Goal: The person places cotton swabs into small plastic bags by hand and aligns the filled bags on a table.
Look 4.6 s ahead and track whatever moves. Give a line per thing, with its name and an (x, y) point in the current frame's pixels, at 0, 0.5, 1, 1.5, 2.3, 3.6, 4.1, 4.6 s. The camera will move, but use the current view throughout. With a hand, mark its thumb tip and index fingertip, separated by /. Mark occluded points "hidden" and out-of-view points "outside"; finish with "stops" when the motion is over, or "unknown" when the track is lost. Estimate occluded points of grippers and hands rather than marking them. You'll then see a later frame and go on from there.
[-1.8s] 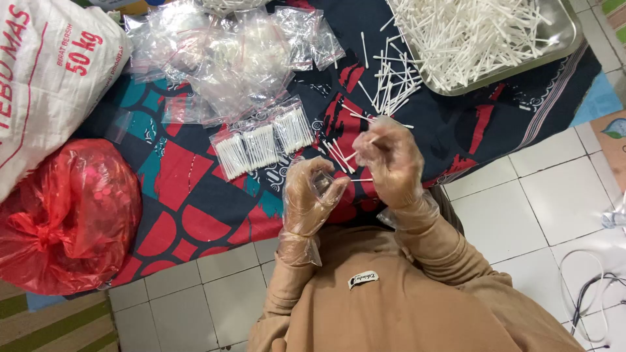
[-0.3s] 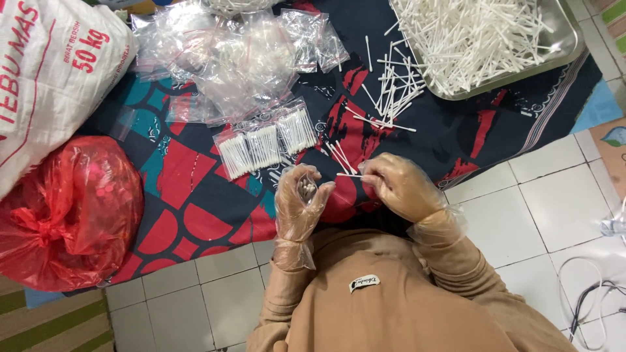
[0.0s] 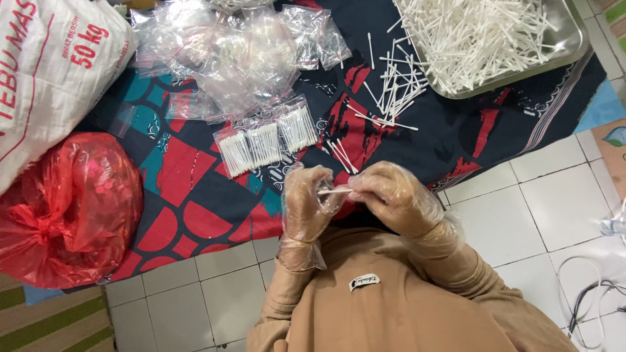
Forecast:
small clear zip bag: (324, 194) (334, 193) (332, 192) (311, 190) (317, 188) (326, 186) stops
white cotton swab: (347, 154) (347, 154) (347, 154) (347, 154) (362, 148) (367, 145) (364, 149) (350, 172)
left hand: (348, 189)/(330, 175) (347, 187)/(335, 174) (348, 194)/(340, 182) (333, 182)/(320, 177) (340, 181)/(327, 174) (352, 182)/(340, 173) (348, 180)/(335, 174) (337, 175)/(335, 165)
right hand: (353, 193)/(355, 189) (337, 212)/(334, 212) (328, 210)/(334, 206) (340, 158)/(347, 148) (369, 146)/(368, 140) (371, 153)/(367, 150) (376, 159)/(380, 159) (345, 180)/(343, 175)

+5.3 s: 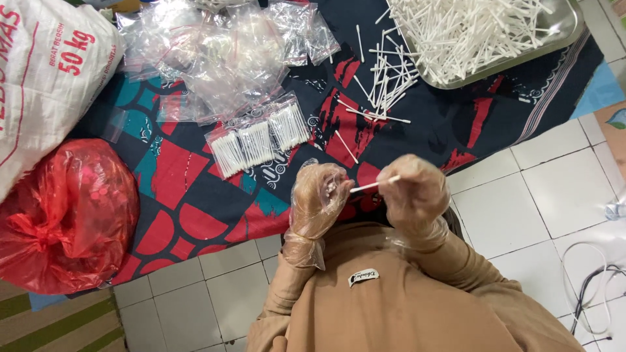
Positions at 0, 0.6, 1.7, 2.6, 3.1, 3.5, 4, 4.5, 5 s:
small clear zip bag: (331, 189) (330, 192) (314, 186) (317, 185) (320, 183) (328, 186) (331, 189) (329, 179) (341, 162)
white cotton swab: (375, 184) (334, 196) hidden hidden hidden hidden hidden hidden hidden
white cotton swab: (346, 147) (346, 147) (342, 142) (337, 165) (345, 168) (354, 172) (338, 182) hidden hidden
left hand: (351, 183)/(346, 161) (351, 182)/(343, 167) (339, 176)/(329, 173) (338, 173)/(332, 174) (340, 172)/(332, 170) (350, 177)/(338, 165) (351, 179)/(342, 166) (341, 182)/(335, 168) (337, 180)/(329, 165)
right hand: (380, 183)/(398, 180) (344, 193)/(340, 197) (328, 147)/(338, 132) (348, 178)/(346, 166) (360, 144)/(353, 127) (367, 159)/(375, 154) (351, 172)/(352, 173) (346, 168)/(340, 156) (343, 171)/(345, 175)

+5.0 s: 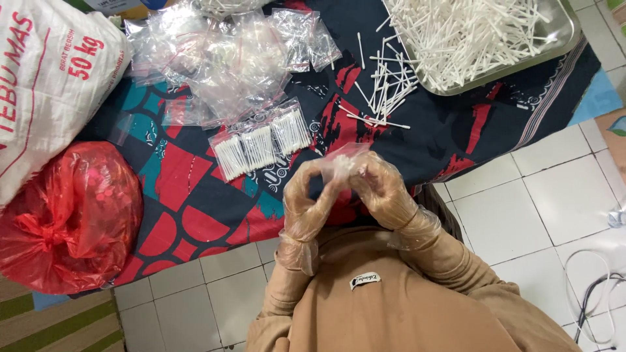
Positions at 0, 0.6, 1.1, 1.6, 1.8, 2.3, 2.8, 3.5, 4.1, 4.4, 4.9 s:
small clear zip bag: (343, 164) (339, 166) (349, 172) (340, 170) (348, 169) (340, 174) (344, 172) (353, 186) (349, 187) (350, 181) (348, 180)
left hand: (339, 181)/(331, 166) (346, 176)/(341, 172) (349, 182)/(346, 179) (338, 179)/(338, 181) (344, 174)/(346, 177) (340, 185)/(341, 187) (340, 183)/(348, 181) (348, 191)/(348, 191) (345, 192)/(347, 191) (351, 187)/(358, 186) (359, 189)/(358, 188)
right hand: (345, 173)/(347, 176) (340, 168)/(343, 166) (342, 184)/(351, 173) (347, 182)/(350, 178) (337, 180)/(346, 174) (344, 193)/(355, 190) (341, 186)/(355, 188) (346, 204)/(357, 198) (347, 204)/(356, 195) (348, 191)/(360, 191) (344, 185)/(358, 187)

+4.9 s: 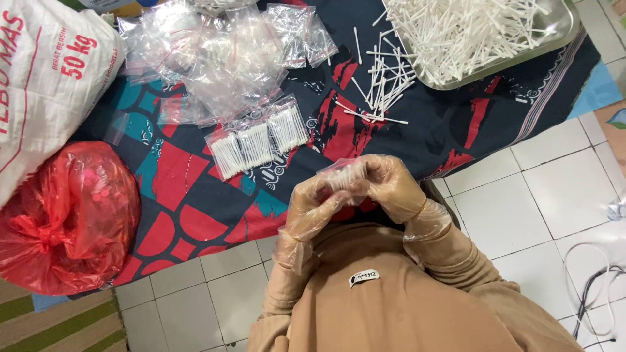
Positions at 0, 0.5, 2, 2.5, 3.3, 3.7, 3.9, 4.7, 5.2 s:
small clear zip bag: (345, 179) (336, 174) (327, 178) (345, 187) (353, 192) (349, 191) (342, 192) (332, 181) (326, 181)
white cotton swab: (389, 119) (389, 119) (363, 153) (362, 185) (370, 175) hidden hidden hidden hidden
left hand: (357, 188)/(355, 187) (336, 184)/(330, 180) (340, 177)/(340, 148) (361, 202)/(355, 160) (378, 208)/(375, 171) (367, 208)/(363, 165) (356, 194)/(347, 165) (348, 173)/(348, 157) (344, 173)/(350, 161)
right hand: (342, 184)/(355, 185) (336, 188)/(340, 183) (380, 148)/(383, 154) (360, 191)/(364, 183) (369, 174)/(381, 168) (352, 183)/(352, 186) (348, 186)/(348, 184) (367, 144)/(371, 137) (365, 138)/(362, 140)

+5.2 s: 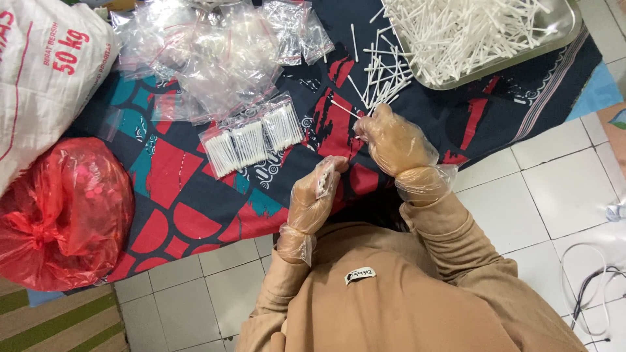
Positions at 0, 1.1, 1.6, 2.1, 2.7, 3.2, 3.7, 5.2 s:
small clear zip bag: (325, 180) (343, 182) (330, 177) (327, 176) (334, 179) (334, 180) (337, 182) (323, 173)
white cotton swab: (366, 119) (351, 170) hidden hidden hidden hidden hidden hidden
white cotton swab: (347, 110) (347, 110) (349, 111) (342, 122) (346, 168) (341, 171) hidden hidden
left hand: (343, 172)/(349, 160) (358, 176)/(361, 170) (338, 174)/(345, 149) (342, 169)/(348, 158) (350, 170)/(357, 158) (348, 171)/(352, 157) (348, 177)/(346, 152) (338, 163)/(343, 155)
right hand: (366, 136)/(363, 138) (352, 163)/(353, 164) (367, 118)/(367, 117) (362, 132)/(363, 128) (357, 159)/(362, 162) (352, 166)/(359, 171) (348, 171)/(351, 169) (355, 162)/(357, 151)

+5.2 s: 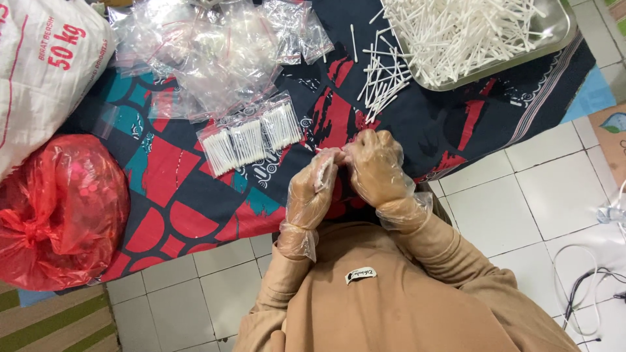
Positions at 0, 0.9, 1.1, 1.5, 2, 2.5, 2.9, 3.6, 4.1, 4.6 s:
small clear zip bag: (323, 173) (336, 188) (328, 184) (332, 183) (336, 189) (332, 179) (322, 178) (342, 162) (342, 158) (338, 167)
left hand: (338, 164)/(342, 155) (356, 182)/(357, 175) (350, 178)/(354, 170) (349, 176)/(354, 168) (343, 192)/(347, 190) (345, 175)/(351, 173) (339, 177)/(343, 158) (337, 177)/(340, 173) (337, 176)/(340, 173) (331, 181)/(332, 180)
right hand: (353, 163)/(355, 152) (344, 158)/(341, 149) (358, 142)/(362, 141) (354, 174)/(361, 178) (342, 171)/(344, 172) (347, 163)/(350, 162) (339, 182)/(335, 174) (331, 189)/(343, 179) (341, 184)/(344, 176) (342, 182)/(350, 175)

